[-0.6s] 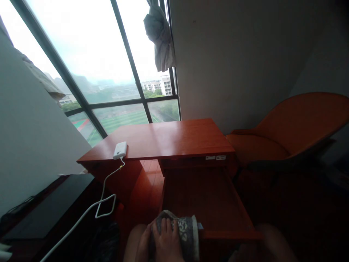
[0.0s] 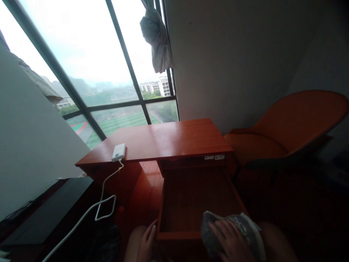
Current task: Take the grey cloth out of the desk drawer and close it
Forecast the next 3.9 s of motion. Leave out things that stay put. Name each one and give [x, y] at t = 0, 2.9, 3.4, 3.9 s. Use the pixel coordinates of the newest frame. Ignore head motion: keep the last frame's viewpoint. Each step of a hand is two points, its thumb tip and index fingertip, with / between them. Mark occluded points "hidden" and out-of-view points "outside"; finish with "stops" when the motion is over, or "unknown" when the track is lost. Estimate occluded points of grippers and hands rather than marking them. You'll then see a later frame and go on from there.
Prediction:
grey patterned cloth: [232, 233] [254, 212] [238, 186] [246, 202]
right hand: [216, 245]/[204, 225] [245, 203]/[243, 208] [231, 180]/[231, 182] [239, 196]/[238, 201]

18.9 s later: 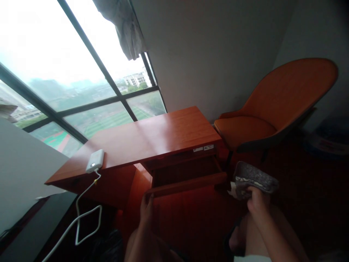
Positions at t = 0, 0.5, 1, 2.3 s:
grey patterned cloth: [252, 180] [235, 186] [214, 190] [212, 210]
red-brown wooden desk drawer: [185, 175] [183, 168] [183, 164] [183, 164]
left hand: [152, 194]/[151, 192] [158, 186]/[156, 185] [191, 200]/[191, 194] [208, 199]/[208, 194]
right hand: [245, 186]/[251, 183] [234, 191]/[237, 187] [218, 195]/[217, 189] [213, 192]/[207, 192]

